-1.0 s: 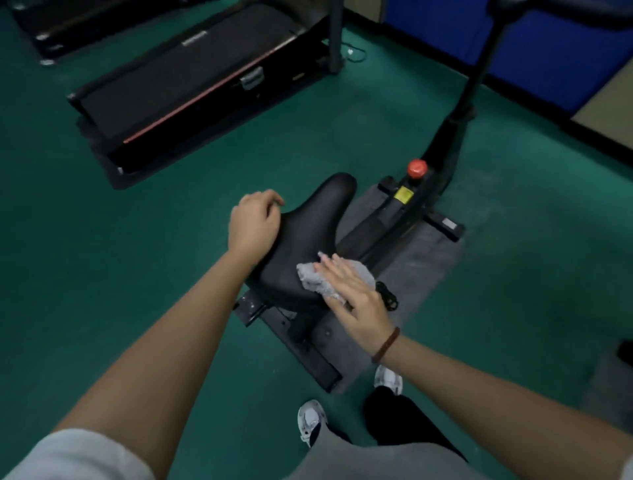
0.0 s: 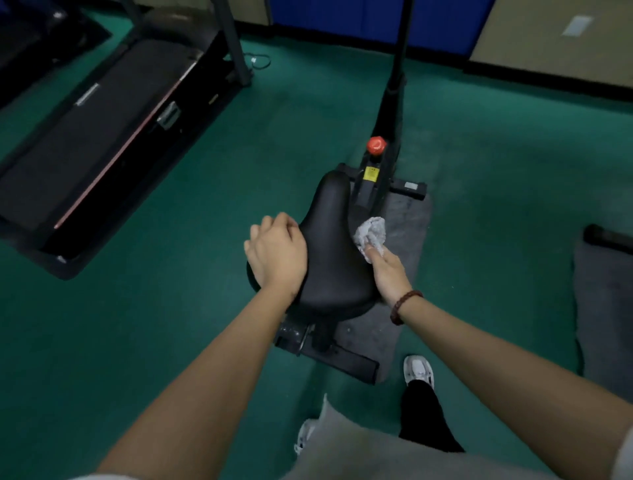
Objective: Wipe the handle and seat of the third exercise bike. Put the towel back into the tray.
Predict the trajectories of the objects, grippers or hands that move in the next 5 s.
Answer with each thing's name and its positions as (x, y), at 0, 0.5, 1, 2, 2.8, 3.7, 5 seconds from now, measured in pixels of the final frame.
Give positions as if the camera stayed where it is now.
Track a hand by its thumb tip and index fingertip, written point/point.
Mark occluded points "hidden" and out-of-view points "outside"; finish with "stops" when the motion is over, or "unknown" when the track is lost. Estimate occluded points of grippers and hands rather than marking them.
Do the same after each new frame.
gray towel: (370, 236) (342, 294) (285, 280) (297, 215) (319, 165) (454, 316) outside
left hand: (286, 224)/(291, 223) (286, 220)/(300, 220) (188, 222)/(204, 224) (253, 238)/(260, 227) (250, 224)/(263, 220) (375, 232)/(378, 238) outside
right hand: (364, 243)/(359, 237) (325, 305)/(356, 273) (286, 301)/(306, 248) (297, 219)/(301, 202) (319, 168)/(316, 162) (441, 306)/(455, 315) outside

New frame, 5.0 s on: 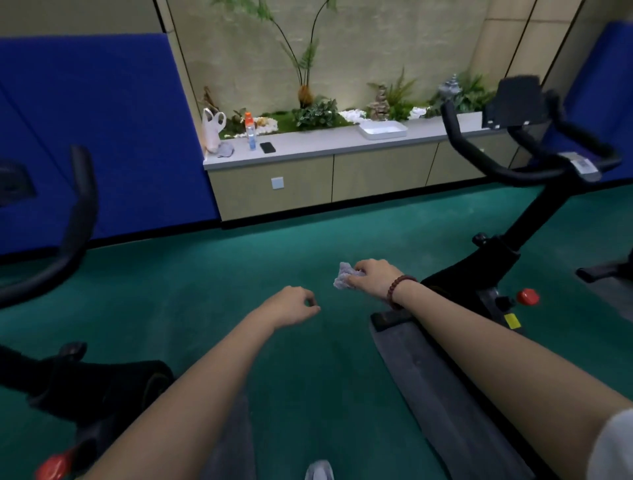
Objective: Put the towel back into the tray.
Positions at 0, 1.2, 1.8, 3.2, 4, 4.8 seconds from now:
gray towel: (346, 276) (332, 146) (365, 120) (403, 88) (376, 98) (383, 103)
left hand: (318, 306)/(313, 308) (314, 149)/(310, 154) (359, 118)/(357, 123) (395, 90)/(394, 95) (376, 95)/(377, 98) (380, 97)/(380, 100)
right hand: (343, 275)/(355, 284) (330, 143)/(335, 150) (364, 120)/(366, 122) (401, 86)/(405, 91) (376, 96)/(374, 96) (385, 103)/(382, 106)

